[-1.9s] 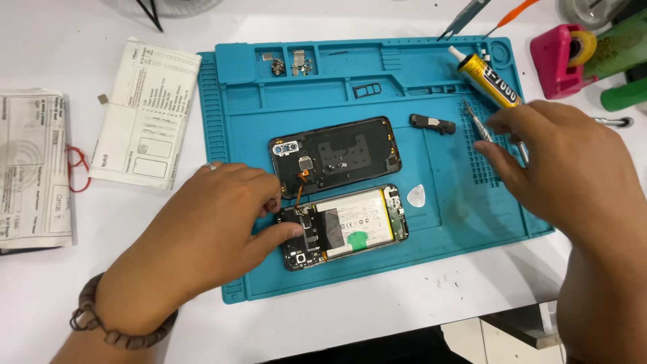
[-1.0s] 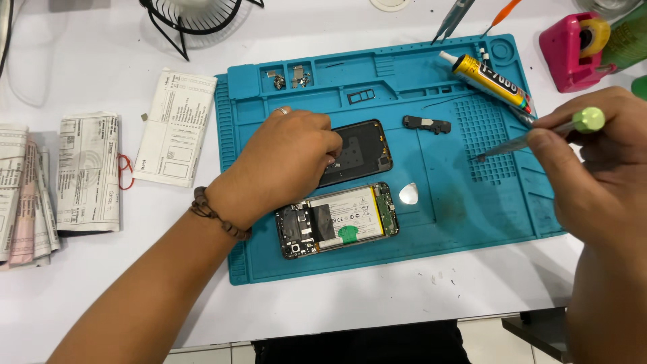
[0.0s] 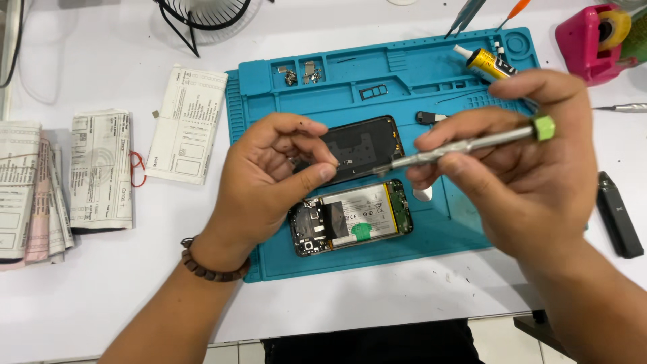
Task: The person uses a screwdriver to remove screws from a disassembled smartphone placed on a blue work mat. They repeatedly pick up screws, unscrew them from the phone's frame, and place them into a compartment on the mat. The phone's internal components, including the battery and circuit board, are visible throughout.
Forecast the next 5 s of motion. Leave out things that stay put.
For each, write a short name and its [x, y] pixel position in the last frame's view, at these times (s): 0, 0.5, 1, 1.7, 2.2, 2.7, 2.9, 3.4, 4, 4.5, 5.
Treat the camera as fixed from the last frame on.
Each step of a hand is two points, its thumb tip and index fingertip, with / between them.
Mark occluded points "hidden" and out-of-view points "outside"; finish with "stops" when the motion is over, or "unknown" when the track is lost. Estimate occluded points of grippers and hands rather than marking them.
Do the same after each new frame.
silver screwdriver with green cap: [463, 148] [451, 167] [429, 197] [353, 162] [336, 179] [314, 195] [306, 200] [314, 195] [318, 195] [315, 191] [431, 134]
tiny screw: [338, 167] [347, 183] [345, 173] hidden hidden hidden hidden hidden hidden hidden hidden
left hand: [333, 167]/[323, 132] [337, 181]/[333, 146] [333, 172]/[326, 147] [278, 159]/[275, 117] [291, 214]/[290, 130] [295, 216]/[294, 130] [296, 216]/[293, 131] [293, 215]/[293, 132] [298, 216]/[295, 131] [296, 215]/[295, 133] [307, 169]/[311, 146]
right hand: [450, 159]/[500, 105] [439, 175]/[500, 149] [421, 210]/[464, 214] [336, 166]/[352, 138] [325, 184]/[330, 161] [315, 201]/[303, 190] [308, 203]/[298, 197] [319, 191]/[314, 187] [292, 199]/[320, 184] [297, 203]/[302, 178] [405, 142]/[450, 103]

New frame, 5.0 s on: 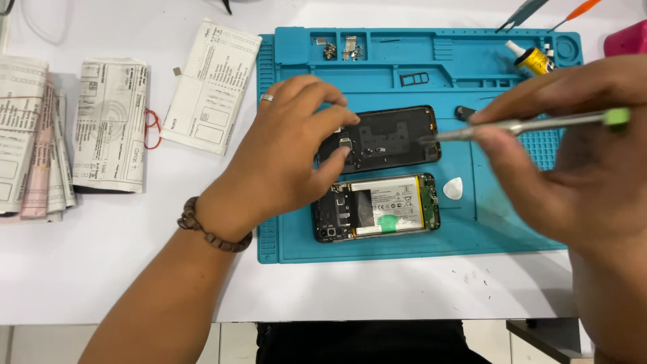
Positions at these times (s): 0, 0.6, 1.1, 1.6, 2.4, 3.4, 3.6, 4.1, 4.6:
silver screwdriver with green cap: [516, 126] [495, 136] [497, 134] [518, 96] [530, 96] [502, 158] [498, 155] [493, 163] [485, 150]
left hand: [346, 150]/[354, 126] [357, 139]/[355, 141] [353, 124]/[351, 131] [329, 129]/[329, 111] [353, 140]/[354, 136] [381, 150]/[369, 114] [382, 155]/[372, 121] [386, 148]/[370, 125] [386, 153]/[386, 128]
right hand: [478, 133]/[553, 94] [467, 135]/[519, 104] [476, 130]/[528, 100] [512, 103]/[531, 98] [516, 100]/[561, 69] [500, 166]/[571, 152] [496, 160]/[565, 146] [487, 176]/[556, 162] [476, 150]/[532, 132]

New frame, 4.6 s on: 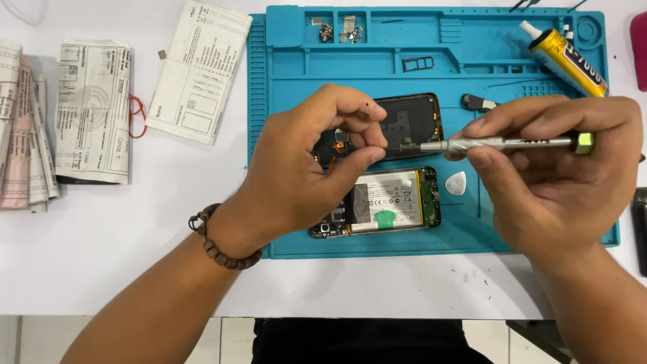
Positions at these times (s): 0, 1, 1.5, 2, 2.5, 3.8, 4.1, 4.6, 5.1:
silver screwdriver with green cap: [490, 145] [393, 227] [362, 242] [352, 242] [352, 249] [343, 243] [341, 242] [350, 242] [429, 212]
left hand: [379, 146]/[380, 118] [323, 218]/[328, 184] [321, 225]/[326, 187] [324, 224]/[325, 187] [328, 158]/[324, 147] [323, 129]/[315, 129] [327, 132]/[328, 124] [343, 130]/[341, 106] [351, 131]/[344, 95]
right hand: [480, 143]/[545, 125] [383, 238]/[399, 207] [345, 254]/[364, 241] [332, 259]/[352, 229] [337, 268]/[359, 269] [355, 247]/[355, 246] [357, 244]/[353, 246] [348, 243]/[364, 244] [408, 225]/[451, 204]

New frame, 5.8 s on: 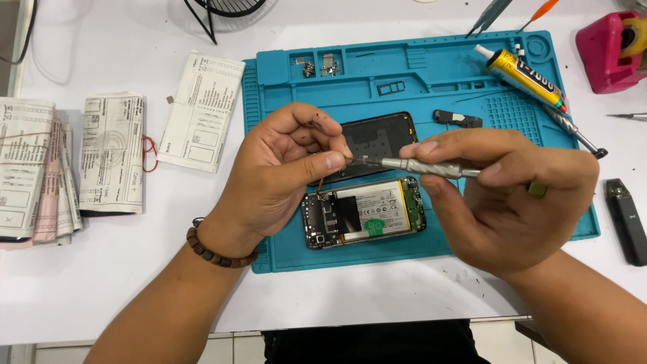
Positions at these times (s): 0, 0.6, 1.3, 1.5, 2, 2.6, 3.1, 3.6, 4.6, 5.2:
silver screwdriver with green cap: [447, 170] [427, 148] [320, 171] [318, 173] [312, 182] [308, 185] [309, 187] [457, 135] [459, 138] [464, 166]
tiny screw: [350, 160] [336, 147] hidden hidden hidden hidden hidden hidden hidden hidden
tiny screw: hidden hidden hidden hidden hidden hidden hidden hidden [340, 147] [360, 161]
left hand: [341, 157]/[334, 133] [331, 144]/[324, 129] [291, 134]/[276, 120] [297, 135]/[280, 121] [300, 136]/[284, 125] [300, 137]/[281, 129] [301, 139]/[286, 128] [327, 152]/[325, 158] [335, 145]/[323, 139] [347, 160]/[344, 121]
right hand: [431, 179]/[501, 174] [413, 159]/[480, 145] [311, 186]/[309, 155] [310, 185]/[308, 158] [288, 208]/[307, 167] [279, 196]/[307, 173] [304, 191]/[296, 178] [434, 120]/[484, 104] [446, 132]/[496, 109] [450, 173]/[516, 154]

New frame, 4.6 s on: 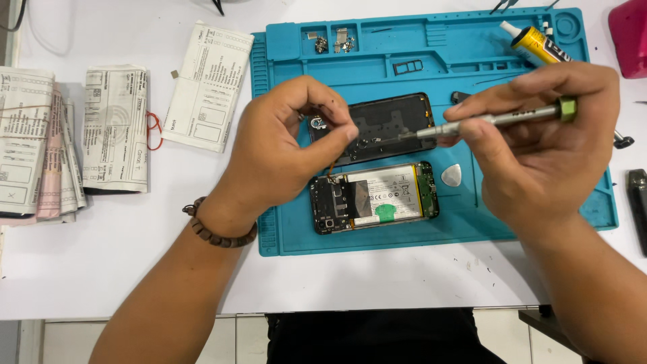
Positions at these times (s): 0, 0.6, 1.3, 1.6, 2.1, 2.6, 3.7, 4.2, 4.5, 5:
silver screwdriver with green cap: [485, 121] [491, 150] [469, 168] [472, 126] [344, 165] [333, 176] [320, 188] [452, 109] [501, 97] [489, 110]
tiny screw: [357, 129] [378, 143] [377, 136] hidden hidden hidden hidden hidden hidden hidden
left hand: [351, 127]/[340, 120] [365, 142]/[363, 101] [363, 137]/[354, 104] [365, 147]/[369, 119] [291, 83]/[277, 63] [309, 94]/[289, 74] [310, 102]/[297, 87] [334, 129]/[329, 123] [358, 140]/[357, 138] [359, 138]/[354, 148]
right hand: [471, 114]/[530, 90] [475, 158]/[551, 137] [452, 179]/[503, 184] [447, 122]/[522, 100] [334, 172]/[338, 140] [328, 185]/[321, 160] [294, 194]/[311, 174] [406, 111]/[454, 83] [483, 82]/[536, 62] [464, 106]/[510, 76]

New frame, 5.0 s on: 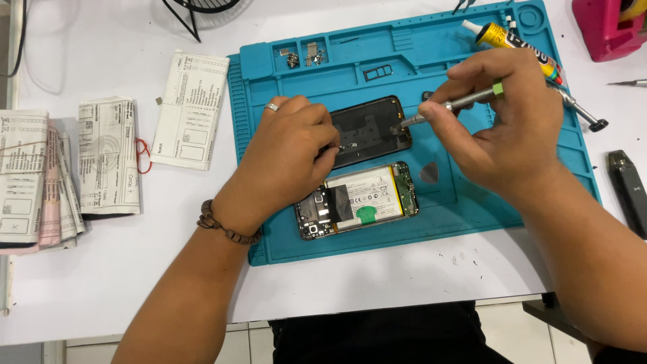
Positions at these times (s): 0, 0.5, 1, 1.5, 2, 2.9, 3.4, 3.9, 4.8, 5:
silver screwdriver with green cap: [447, 107] [447, 123] [443, 134] [426, 125] [373, 157] [298, 221] hidden hidden [487, 91] [481, 89]
left hand: [334, 145]/[331, 155] [337, 147]/[325, 96] [336, 144]/[321, 114] [336, 144]/[334, 127] [258, 104]/[253, 90] [284, 116]/[273, 102] [288, 120]/[275, 113] [307, 133]/[303, 133] [341, 147]/[343, 147] [338, 135]/[336, 143]
right hand: [425, 106]/[461, 74] [439, 123]/[492, 100] [430, 137]/[476, 116] [414, 124]/[458, 108] [362, 161]/[391, 135] [278, 233]/[299, 215] [272, 232]/[264, 225] [266, 232]/[265, 240] [470, 77]/[517, 56] [462, 80]/[505, 56]

